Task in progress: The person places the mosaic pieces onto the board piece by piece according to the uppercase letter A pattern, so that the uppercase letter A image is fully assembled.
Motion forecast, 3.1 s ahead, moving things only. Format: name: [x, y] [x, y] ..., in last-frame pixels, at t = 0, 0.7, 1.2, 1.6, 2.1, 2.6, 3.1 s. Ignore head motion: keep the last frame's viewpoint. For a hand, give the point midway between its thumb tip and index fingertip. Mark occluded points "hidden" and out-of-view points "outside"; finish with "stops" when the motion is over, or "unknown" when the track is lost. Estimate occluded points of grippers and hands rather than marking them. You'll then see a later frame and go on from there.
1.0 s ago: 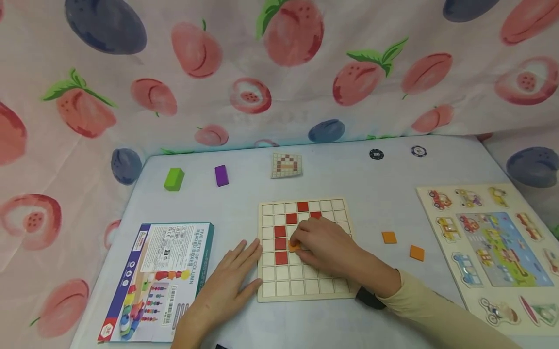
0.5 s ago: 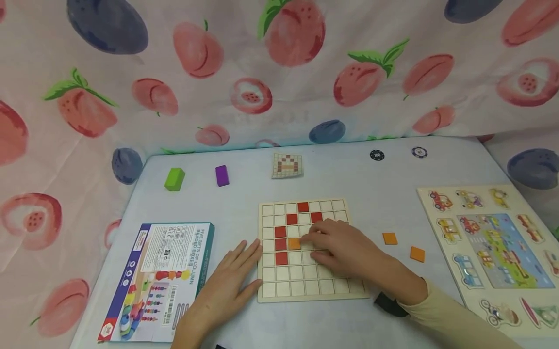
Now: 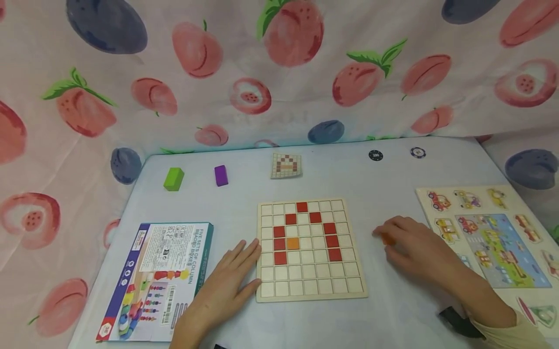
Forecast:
orange square mosaic tile: [388, 238] [382, 240] [327, 238] [307, 244] stops
right hand: [379, 242] [380, 243] [329, 241] [310, 247] [320, 248] [385, 249] [406, 255]

